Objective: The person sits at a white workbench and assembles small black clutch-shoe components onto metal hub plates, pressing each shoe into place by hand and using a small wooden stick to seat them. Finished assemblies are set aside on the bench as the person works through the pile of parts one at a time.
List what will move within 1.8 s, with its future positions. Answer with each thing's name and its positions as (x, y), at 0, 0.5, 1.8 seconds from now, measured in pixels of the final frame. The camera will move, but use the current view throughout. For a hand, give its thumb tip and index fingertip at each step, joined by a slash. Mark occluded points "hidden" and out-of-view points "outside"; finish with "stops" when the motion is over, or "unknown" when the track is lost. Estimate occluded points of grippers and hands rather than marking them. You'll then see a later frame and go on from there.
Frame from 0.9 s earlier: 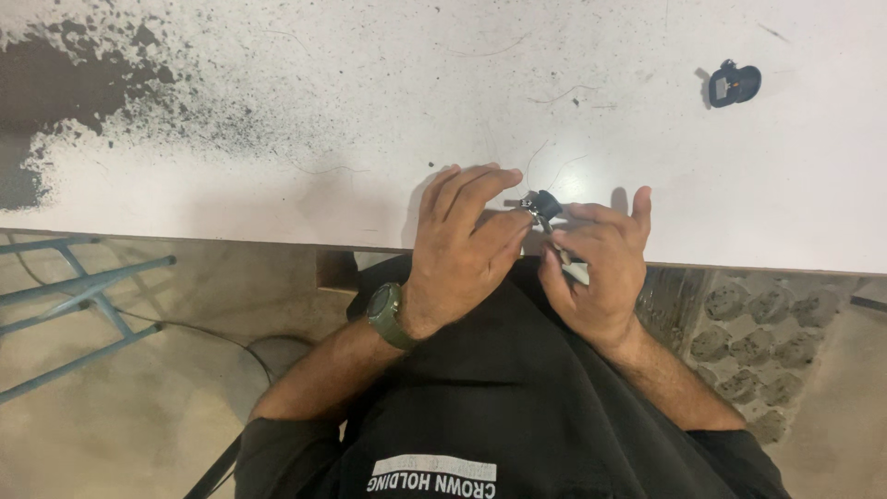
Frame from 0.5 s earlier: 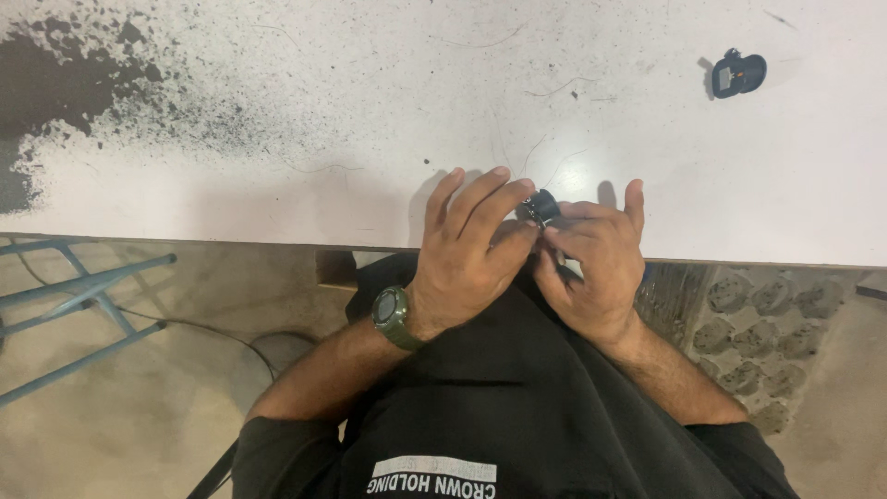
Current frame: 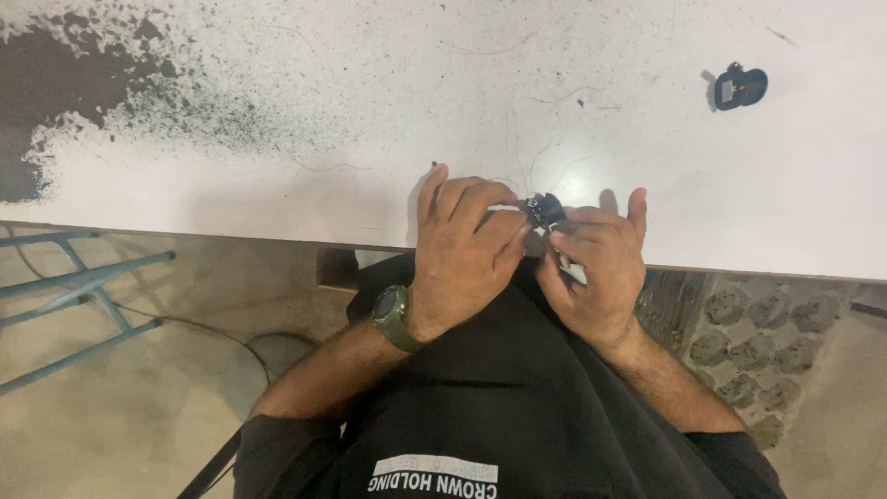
left hand: (521, 230)/(520, 223) (537, 238)/(540, 228) (510, 232)/(513, 214)

